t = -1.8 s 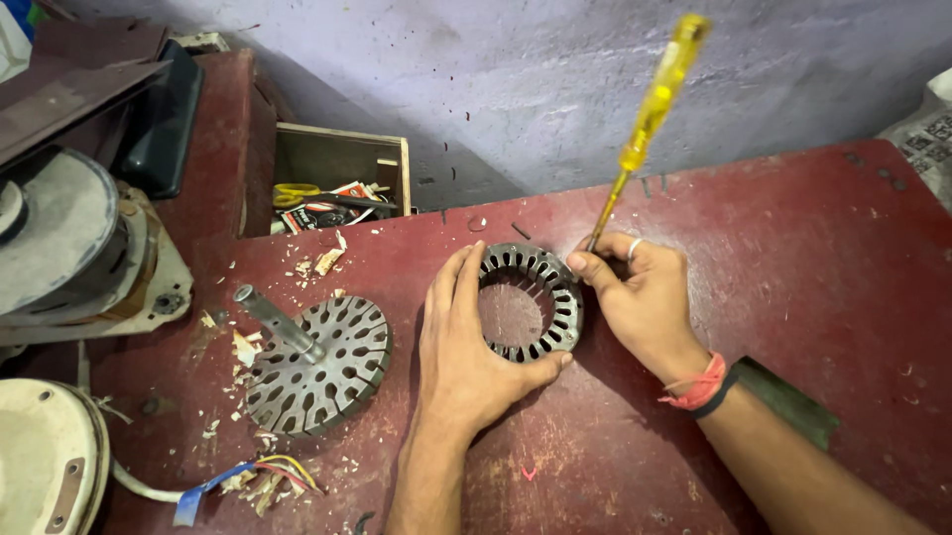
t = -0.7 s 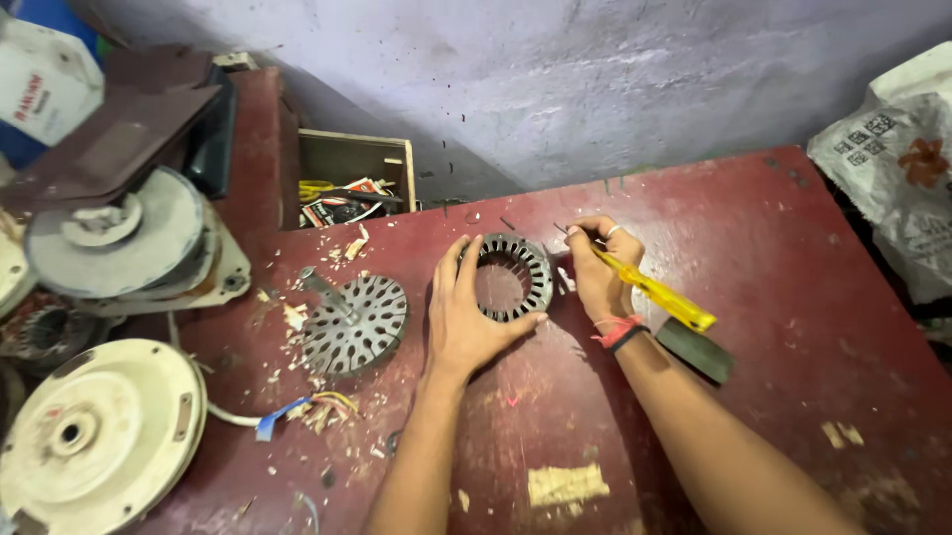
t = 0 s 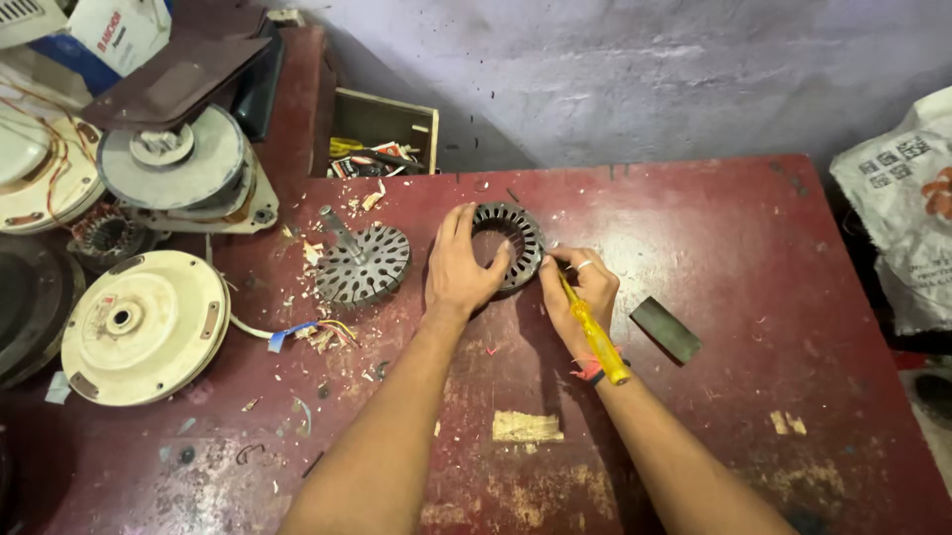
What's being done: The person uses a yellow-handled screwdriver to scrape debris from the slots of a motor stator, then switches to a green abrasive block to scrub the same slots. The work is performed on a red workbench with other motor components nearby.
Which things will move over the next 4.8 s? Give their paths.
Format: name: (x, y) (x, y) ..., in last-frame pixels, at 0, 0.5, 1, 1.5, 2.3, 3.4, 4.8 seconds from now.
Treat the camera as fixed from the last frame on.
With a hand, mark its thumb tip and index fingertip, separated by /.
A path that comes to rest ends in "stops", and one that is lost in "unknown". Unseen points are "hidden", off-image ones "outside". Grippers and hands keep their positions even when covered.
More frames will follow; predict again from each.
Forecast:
yellow-handled screwdriver: (585, 317) (599, 307) (576, 313) (574, 307) (571, 311) (579, 303) (592, 295)

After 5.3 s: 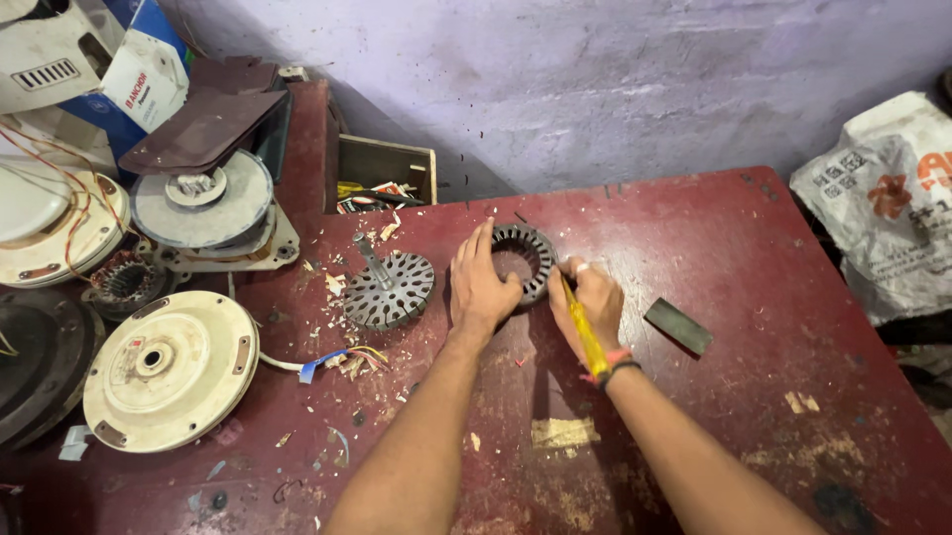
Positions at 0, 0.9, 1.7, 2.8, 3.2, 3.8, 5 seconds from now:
yellow-handled screwdriver: (580, 320) (673, 244) (656, 233) (642, 230) (638, 223) (640, 207) (620, 200)
left hand: (509, 274)/(486, 218) (499, 270)/(496, 235) stops
right hand: (553, 271)/(560, 273) (617, 258)/(601, 272) (580, 259)/(582, 255) (573, 260)/(577, 258) (577, 261)/(579, 259) (574, 254)/(582, 253) (570, 259)/(573, 256)

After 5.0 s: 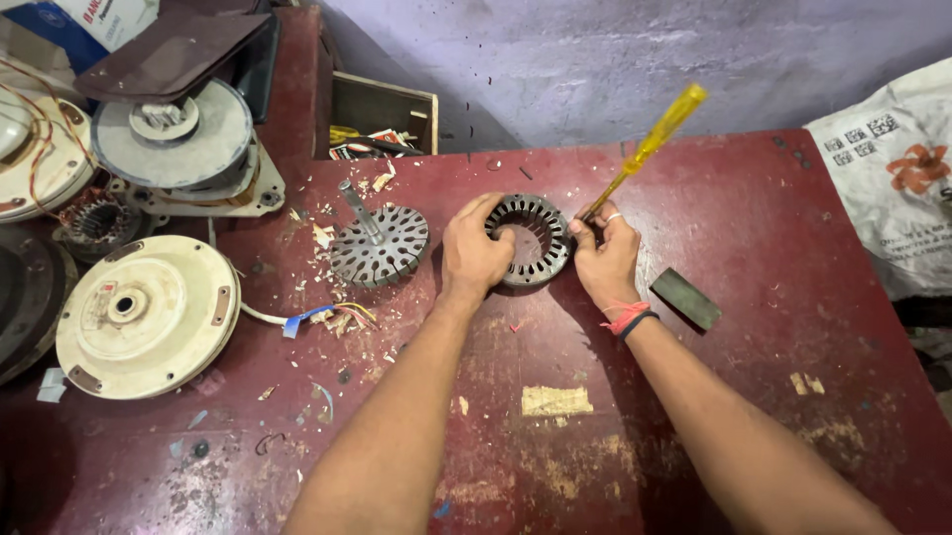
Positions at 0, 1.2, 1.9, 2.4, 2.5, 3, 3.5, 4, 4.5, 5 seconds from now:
yellow-handled screwdriver: (637, 160) (629, 165) (627, 169) (637, 174) (633, 175) (632, 180) (639, 174) (667, 197) (575, 198) (497, 181)
left hand: (503, 229)/(498, 195) (502, 229)/(499, 195) (501, 229)/(502, 193) (506, 230)/(503, 195) (504, 228)/(502, 193) (503, 229)/(501, 194) (503, 229)/(502, 195) (503, 231)/(502, 194) (574, 255)/(565, 231) (526, 206)/(523, 191)
right hand: (577, 223)/(581, 220) (577, 227)/(581, 222) (575, 229)/(577, 225) (577, 238)/(579, 236) (575, 234)/(579, 234) (575, 238)/(579, 233) (579, 233)/(581, 229) (588, 252)/(592, 249) (564, 279)/(567, 277) (602, 253)/(595, 262)

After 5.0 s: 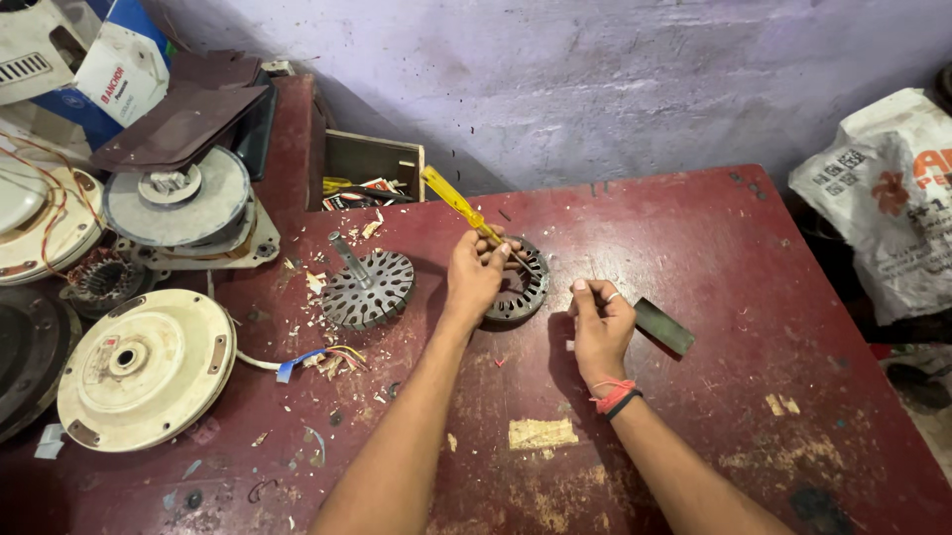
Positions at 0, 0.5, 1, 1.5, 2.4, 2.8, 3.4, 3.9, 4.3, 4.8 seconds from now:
left hand: (506, 243)/(503, 229) (508, 244)/(496, 238) (516, 246)/(501, 240) (514, 246)/(499, 240) (516, 246)/(500, 241) (514, 244)/(500, 239) (518, 247)/(502, 244) (514, 247)/(497, 246) (520, 248)/(502, 249) (513, 243)/(500, 238)

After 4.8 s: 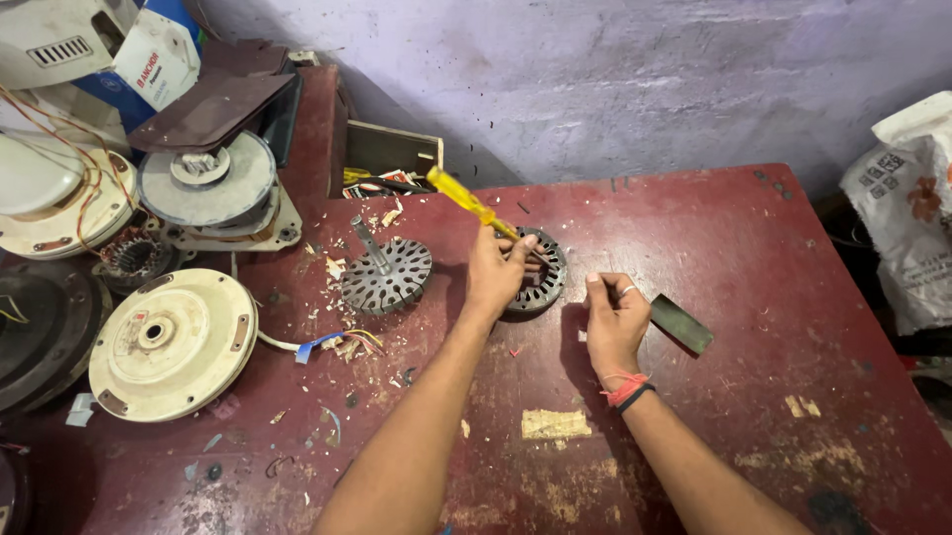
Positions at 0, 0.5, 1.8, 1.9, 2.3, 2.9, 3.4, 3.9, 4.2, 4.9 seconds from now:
yellow-handled screwdriver: (488, 217) (545, 238) (603, 344) (598, 347) (587, 351) (587, 346) (587, 350) (586, 354) (584, 335) (588, 361)
left hand: (530, 237)/(518, 232) (570, 274)/(561, 270) (539, 248)/(531, 227) (541, 248)/(535, 230) (541, 246)/(534, 230) (540, 248)/(533, 230) (540, 246)/(534, 229) (539, 247)/(534, 229) stops
right hand: (592, 275)/(588, 282) (562, 287)/(574, 272) (568, 293)/(575, 291) (566, 298)/(572, 296) (564, 293)/(570, 291) (563, 294)/(567, 295) (560, 291)/(565, 290) (559, 296)/(563, 296) (561, 292)/(564, 289) (563, 305)/(567, 302)

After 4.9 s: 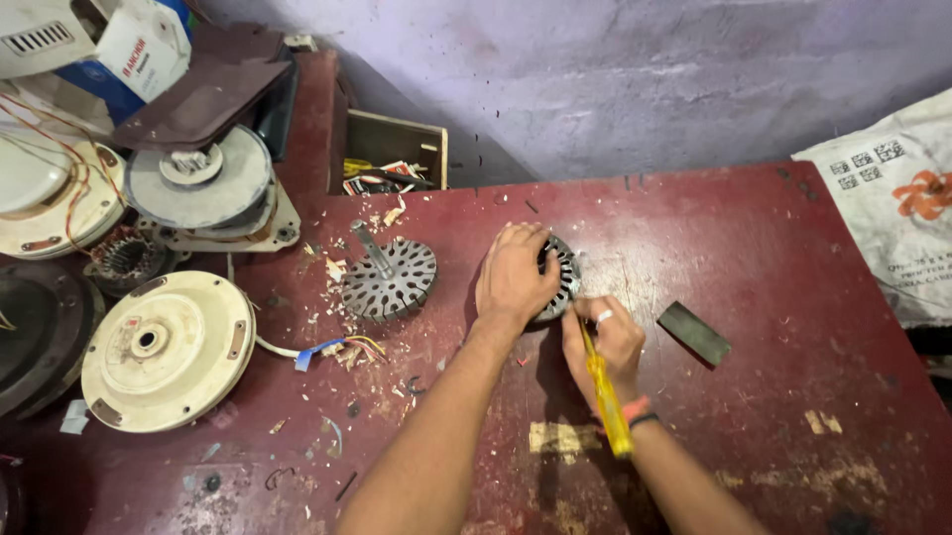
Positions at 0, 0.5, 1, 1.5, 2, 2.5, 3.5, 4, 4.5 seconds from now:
yellow-handled screwdriver: (598, 370) (617, 363) (608, 376) (602, 356) (597, 377) (601, 359) (596, 372) (596, 353) (614, 368)
left hand: (552, 254)/(545, 229) (548, 315)/(506, 224) (543, 331)/(492, 231) stops

